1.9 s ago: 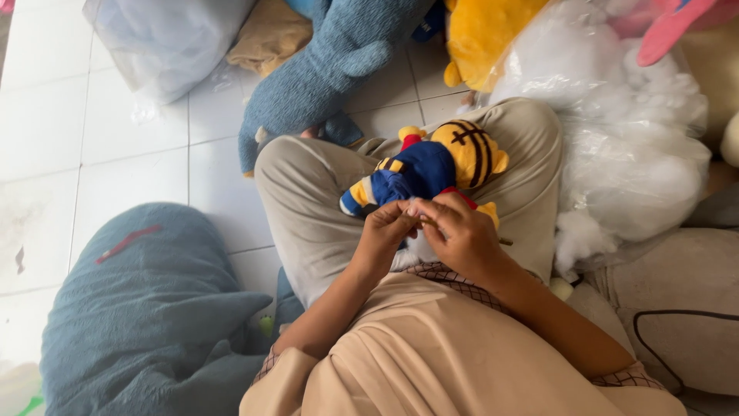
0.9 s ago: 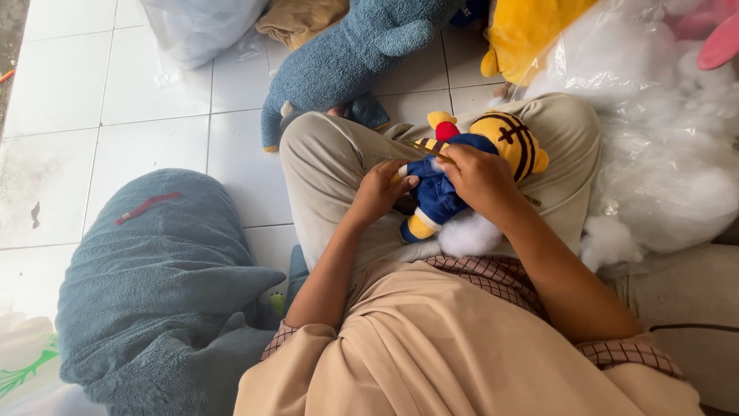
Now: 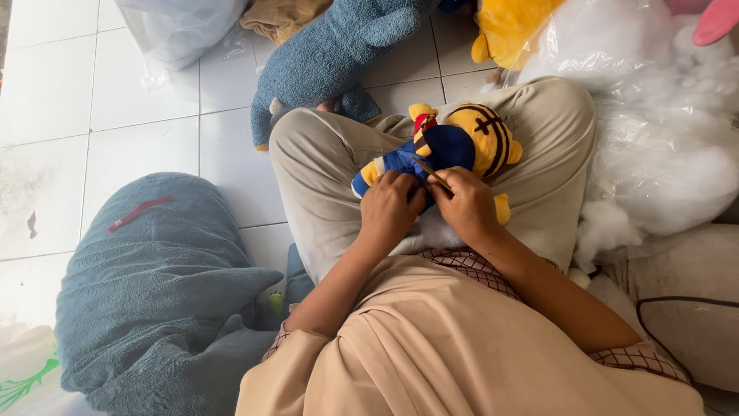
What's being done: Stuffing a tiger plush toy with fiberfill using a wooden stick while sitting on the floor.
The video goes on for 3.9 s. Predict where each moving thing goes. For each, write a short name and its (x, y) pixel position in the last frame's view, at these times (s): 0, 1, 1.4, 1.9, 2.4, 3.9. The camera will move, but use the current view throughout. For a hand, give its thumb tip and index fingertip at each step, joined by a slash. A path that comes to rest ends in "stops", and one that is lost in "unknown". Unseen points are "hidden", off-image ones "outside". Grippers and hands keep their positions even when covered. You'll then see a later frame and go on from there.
thin wooden stick: (450, 191) (439, 199) (437, 196) (547, 187) (493, 194) (521, 147)
left hand: (423, 192)/(413, 188) (413, 187)/(412, 174) (416, 186)/(417, 172) (399, 177)/(403, 163) (409, 182)/(412, 167) (412, 173)/(415, 155)
right hand: (430, 179)/(432, 177) (424, 216)/(411, 199) (423, 214)/(411, 199) (524, 178)/(502, 192) (469, 181)/(460, 186) (538, 125)/(504, 137)

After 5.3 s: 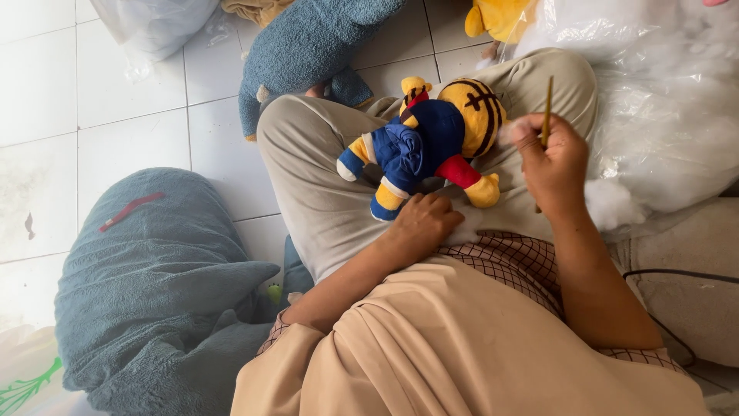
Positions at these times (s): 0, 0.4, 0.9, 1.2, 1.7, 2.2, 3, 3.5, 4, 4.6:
thin wooden stick: (544, 141) (462, 162) (431, 173) (425, 171) (440, 166) (437, 176) (421, 186) (501, 158) (502, 146) (462, 119)
clump of white fiberfill: (457, 225) (437, 222) stops
left hand: (455, 222)/(455, 220) (410, 163)/(398, 161) (403, 162)/(400, 165) (402, 166)/(400, 165) (404, 162)/(403, 164) (398, 159)/(400, 161) (411, 169)/(408, 168) (395, 155)/(397, 159) (396, 156)/(398, 160) (408, 163)/(407, 165)
right hand: (517, 127)/(516, 128) (437, 154)/(435, 150) (409, 175)/(410, 168) (410, 183)/(424, 184) (409, 155)/(414, 147) (409, 164)/(412, 163) (422, 198)/(418, 196) (498, 140)/(472, 135) (493, 140)/(479, 142) (451, 107)/(447, 129)

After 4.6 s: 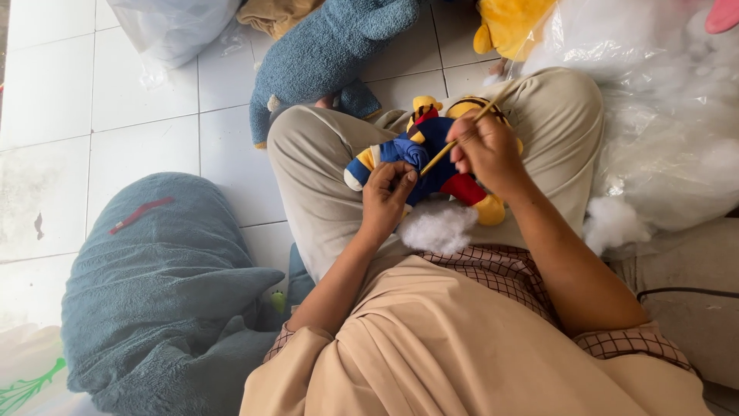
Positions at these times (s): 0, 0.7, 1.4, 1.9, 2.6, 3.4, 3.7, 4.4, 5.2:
thin wooden stick: (468, 128) (447, 149) (477, 201) (480, 198) (512, 162) (436, 178) (435, 188) (544, 170) (466, 179)
clump of white fiberfill: (438, 228) (438, 228) (454, 227) (464, 227) (460, 222) (428, 226) stops
left hand: (413, 170)/(412, 171) (416, 171)/(416, 174) (455, 211)/(447, 193) (455, 213)/(447, 190) (462, 224)/(459, 186) (406, 172)/(404, 175) (414, 177)/(417, 175) (395, 163)/(389, 160) (409, 172)/(408, 180)
right hand: (457, 116)/(453, 137) (431, 146)/(429, 165) (459, 220)/(456, 204) (449, 198)/(453, 195) (488, 154)/(481, 138) (415, 175)/(421, 171) (418, 198)/(416, 195) (539, 145)/(495, 173) (423, 163)/(424, 168)

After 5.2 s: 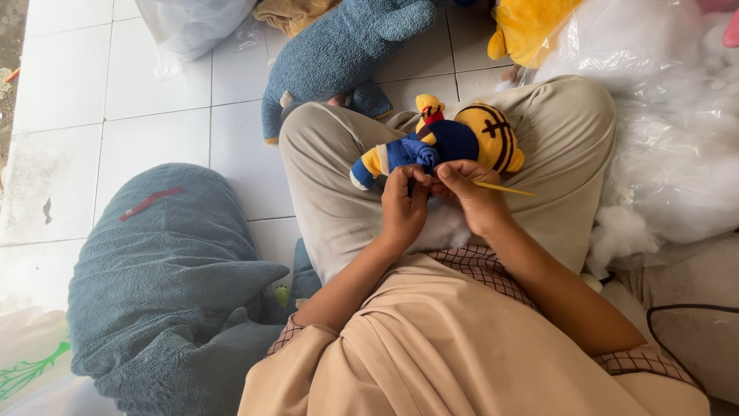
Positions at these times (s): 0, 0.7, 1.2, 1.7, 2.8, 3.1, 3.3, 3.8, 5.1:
tiger plush toy in blue outfit: (448, 143) (447, 132) (443, 132) (433, 134) (427, 138) stops
thin wooden stick: (479, 184) (483, 160) (484, 148) (541, 138) (494, 199) (516, 180) (544, 147) (442, 146) hidden
clump of white fiberfill: (443, 224) (443, 224) (443, 224) (443, 224) (468, 211) (472, 212) (468, 227) (439, 205) (439, 205)
left hand: (423, 174)/(421, 182) (432, 170)/(429, 186) (430, 170)/(424, 183) (413, 159)/(413, 165) (458, 202)/(459, 191) (457, 208)/(461, 198) (469, 234)/(469, 214) (408, 159)/(401, 161) (399, 154)/(402, 162)
right hand: (437, 166)/(437, 171) (470, 154)/(459, 158) (480, 142)/(476, 153) (537, 126)/(529, 129) (462, 201)/(468, 188) (490, 175)/(494, 175) (511, 144)/(514, 145) (426, 148)/(425, 138) (442, 157)/(429, 145)

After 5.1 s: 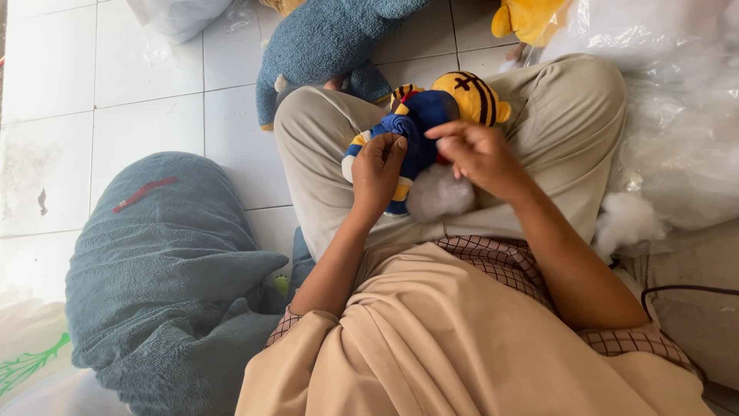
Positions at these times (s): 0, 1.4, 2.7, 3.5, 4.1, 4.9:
tiger plush toy in blue outfit: (425, 118) (434, 112) (441, 20) (445, 45) stops
thin wooden stick: hidden (472, 137) (514, 176) (470, 105) (466, 45) (481, 55)
clump of white fiberfill: (439, 193) (439, 193) (442, 144) (454, 111) (404, 20) (393, 65)
left hand: (399, 140)/(403, 148) (434, 147)/(432, 152) (415, 36)/(416, 43) (439, 132)/(446, 119) (386, 65)/(382, 43) (426, 80)/(423, 81)
right hand: (444, 143)/(431, 131) (450, 129)/(438, 140) (461, 162)/(463, 168) (457, 107)/(459, 105) (450, 46)/(445, 40) (465, 58)/(464, 54)

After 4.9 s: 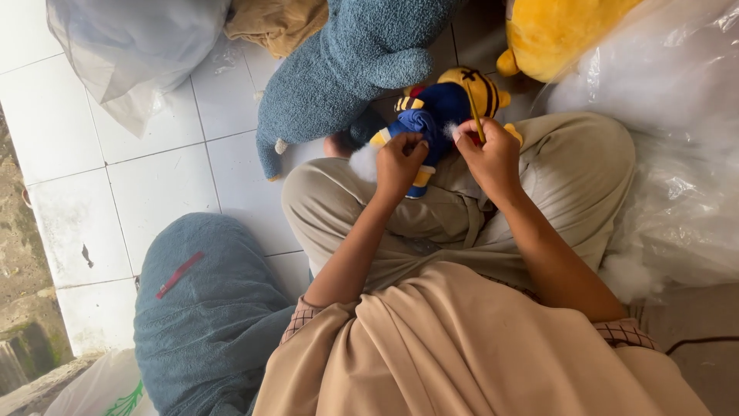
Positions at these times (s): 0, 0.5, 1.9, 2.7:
tiger plush toy in blue outfit: (440, 112) (455, 149) (457, 153) (464, 113)
thin wooden stick: (480, 133) (456, 204) (485, 193) (491, 132)
left hand: (424, 146)/(422, 143) (436, 197)/(432, 194) (441, 200)/(437, 200) (433, 150)/(436, 154)
right hand: (463, 136)/(463, 131) (441, 195)/(440, 192) (474, 185)/(456, 186) (475, 126)/(470, 133)

